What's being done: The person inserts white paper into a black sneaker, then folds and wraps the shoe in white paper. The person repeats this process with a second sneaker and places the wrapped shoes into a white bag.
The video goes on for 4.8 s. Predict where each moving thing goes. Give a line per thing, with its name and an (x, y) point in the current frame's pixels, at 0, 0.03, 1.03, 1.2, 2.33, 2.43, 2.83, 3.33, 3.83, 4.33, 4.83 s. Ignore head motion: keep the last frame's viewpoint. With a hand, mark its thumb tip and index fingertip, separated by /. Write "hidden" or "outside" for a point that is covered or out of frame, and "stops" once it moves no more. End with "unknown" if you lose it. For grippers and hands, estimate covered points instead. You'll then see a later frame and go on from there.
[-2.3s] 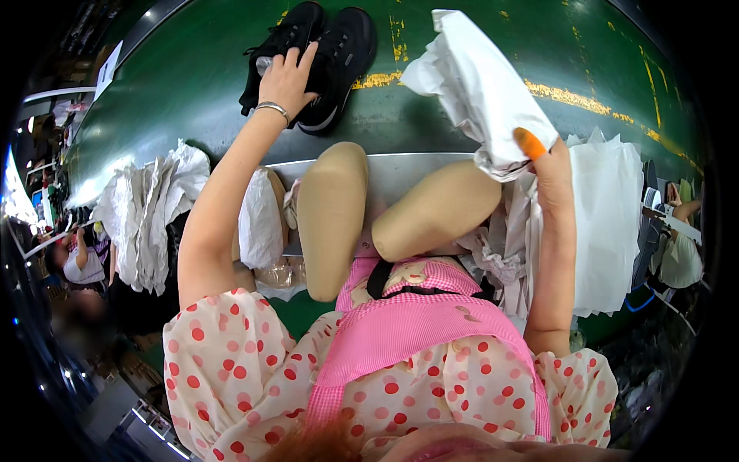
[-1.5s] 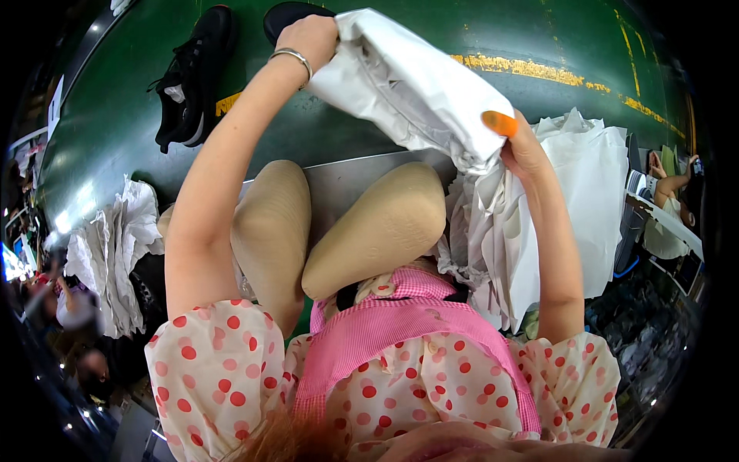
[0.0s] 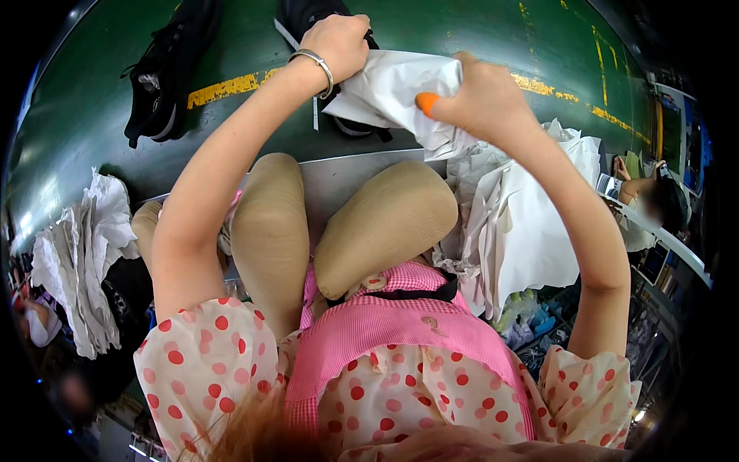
black sneaker with hang tags: (323, 46) (323, 46) (310, 68) (309, 70) (294, 74) (293, 72) (285, 73) (289, 80) (282, 69) (270, 70) (257, 72)
white stuffing paper: (398, 98) (396, 99) (333, 92) (321, 92) (294, 87) (291, 83) (283, 81) (281, 78) (281, 80) (263, 87) (252, 91)
left hand: (357, 38)/(359, 29) (358, 40)/(359, 30) (327, 37)/(330, 29) (316, 35)/(322, 27) (304, 96)/(254, 64) (305, 88)/(250, 57) (286, 84)/(247, 60) (299, 81)/(230, 49) (299, 85)/(223, 37) (267, 98)/(216, 49) (261, 101)/(195, 64)
right hand: (434, 100)/(463, 82) (432, 102)/(461, 84) (328, 103)/(350, 82) (305, 95)/(334, 71) (313, 100)/(324, 59) (310, 93)/(321, 55) (301, 93)/(313, 58) (297, 91)/(312, 56) (310, 125)/(284, 110) (298, 109)/(274, 107) (300, 88)/(291, 60)

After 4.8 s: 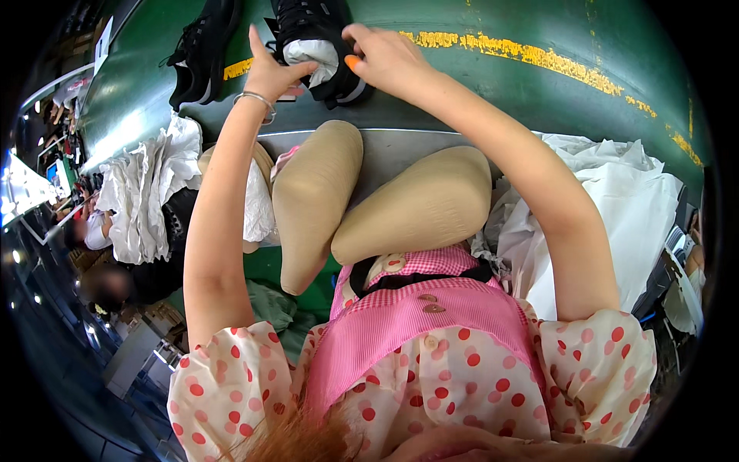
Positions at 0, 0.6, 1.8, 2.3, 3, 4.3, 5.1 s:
black sneaker with hang tags: (316, 40) (321, 46) (368, 29) (365, 30) (355, 30) (340, 36) (340, 35)
white stuffing paper: (312, 58) (321, 53) (378, 34) (374, 35) (354, 28) (332, 31) (334, 25)
left hand: (318, 68)/(257, 32) (328, 58)/(278, 53) (372, 44)/(362, 56) (367, 50)/(357, 56) (353, 46)/(343, 49) (345, 48)/(303, 36) (302, 28)/(281, 29)
right hand: (354, 59)/(346, 31) (334, 49)/(340, 17) (393, 36)/(395, 35) (388, 34)/(385, 29) (365, 38)/(360, 27) (347, 35)/outside (353, 34)/(374, 47)

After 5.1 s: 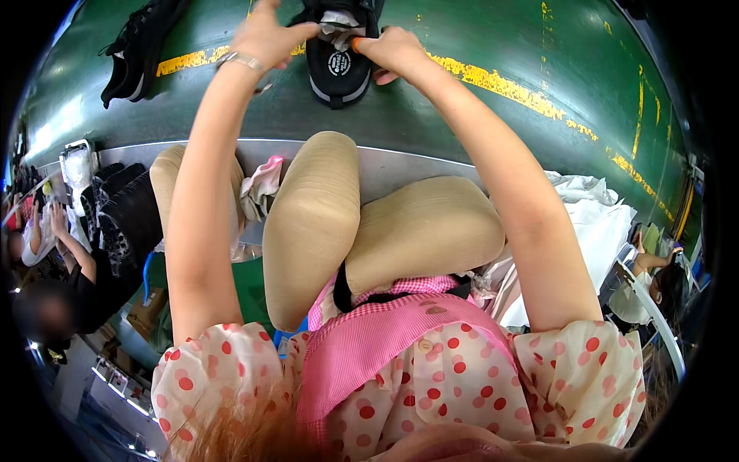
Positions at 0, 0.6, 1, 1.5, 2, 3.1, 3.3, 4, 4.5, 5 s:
black sneaker with hang tags: (343, 38) (353, 30) (366, 33) (363, 33) (407, 56) (384, 53) (379, 54) (380, 46) (379, 64) (376, 64)
white stuffing paper: (339, 27) (341, 44) (351, 45) (363, 46) (375, 48) (344, 34) (344, 33) (346, 30) (376, 56) (370, 59)
left hand: (310, 21)/(279, 17) (331, 18)/(337, 28) (355, 21)/(368, 46) outside/(355, 0) (386, 26)/(387, 35) (346, 21)/(351, 27) (347, 19)/(356, 21) (318, 29)/outside (358, 62)/(347, 60) (362, 69)/(347, 57)
right hand: (360, 41)/(374, 59) (355, 60)/(366, 79) (361, 68)/(369, 86) (355, 62)/(364, 84) (490, 11)/(487, 10) (501, 3)/(492, 8) (495, 1)/(488, 8) outside (413, 58)/(421, 25) (377, 73)/(417, 30)

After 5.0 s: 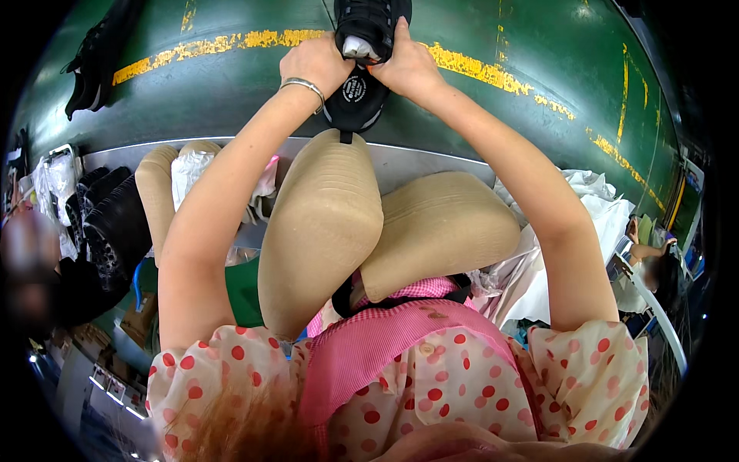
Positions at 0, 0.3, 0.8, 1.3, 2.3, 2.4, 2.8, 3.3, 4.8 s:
black sneaker with hang tags: (365, 53) (360, 55) (353, 36) (349, 32) (310, 44) (310, 42) (337, 27) (228, 36) (435, 377)
white stuffing paper: (358, 49) (350, 48) (340, 54) (340, 52) (310, 59) (312, 59) (276, 43) (225, 24) hidden
left hand: (349, 59)/(333, 46) (324, 55)/(308, 45) (363, 80)/(371, 67) (333, 44)/(322, 21) (290, 55)/(280, 54) (303, 61)/(289, 56) (378, 55)/(377, 51) (199, 4)/(193, 1) (500, 262)/(518, 259)
right hand: (366, 63)/(409, 18) (368, 62)/(408, 16) (358, 79)/(373, 91) (352, 70)/(372, 87) (334, 69)/(348, 84) (336, 70)/(346, 80) (359, 71)/(363, 68) (368, 50)/(361, 51) (500, 265)/(518, 257)

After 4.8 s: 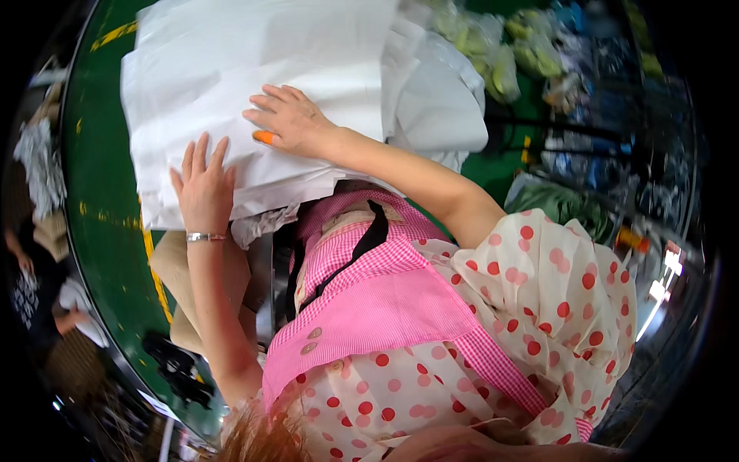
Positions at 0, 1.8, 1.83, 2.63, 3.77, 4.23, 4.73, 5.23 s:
large white paper sheet: (436, 98) (407, 144) (407, 145) (402, 153) (403, 135) (407, 126) (392, 157) (108, 164)
left hand: (227, 169)/(223, 141) (383, 159)/(366, 156) (383, 158)/(365, 155) (376, 153)/(354, 141) (368, 150)/(347, 144) (368, 168)/(345, 148) (298, 113)/(302, 106) unknown
right hand: (260, 138)/(249, 112) (390, 172)/(389, 173) (389, 172)/(388, 173) (380, 173)/(376, 166) (411, 122)/(416, 103) (447, 113)/(441, 98) (455, 114)/(435, 85) unknown

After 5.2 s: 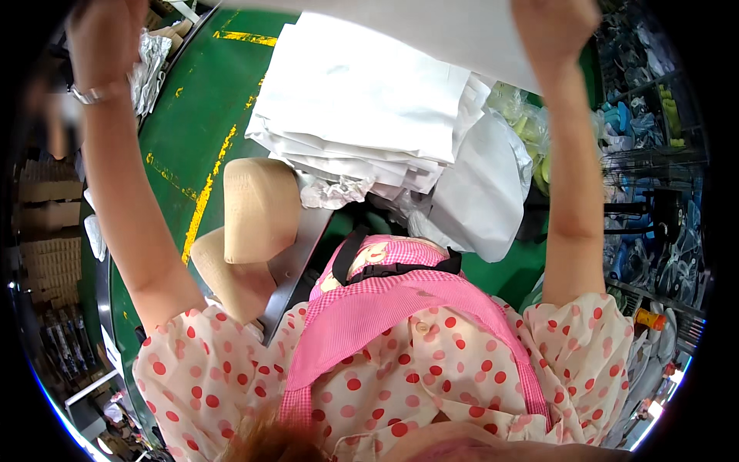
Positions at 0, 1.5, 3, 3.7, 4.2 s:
large white paper sheet: (398, 23) (361, 87) (395, 32) (387, 105) (411, 90)
small crumpled paper wad: (333, 192) (333, 192) (333, 192) (333, 192) (364, 222)
left hand: outside (249, 90)/(257, 96) outside (390, 109)/(395, 79) (375, 102)/(386, 73)

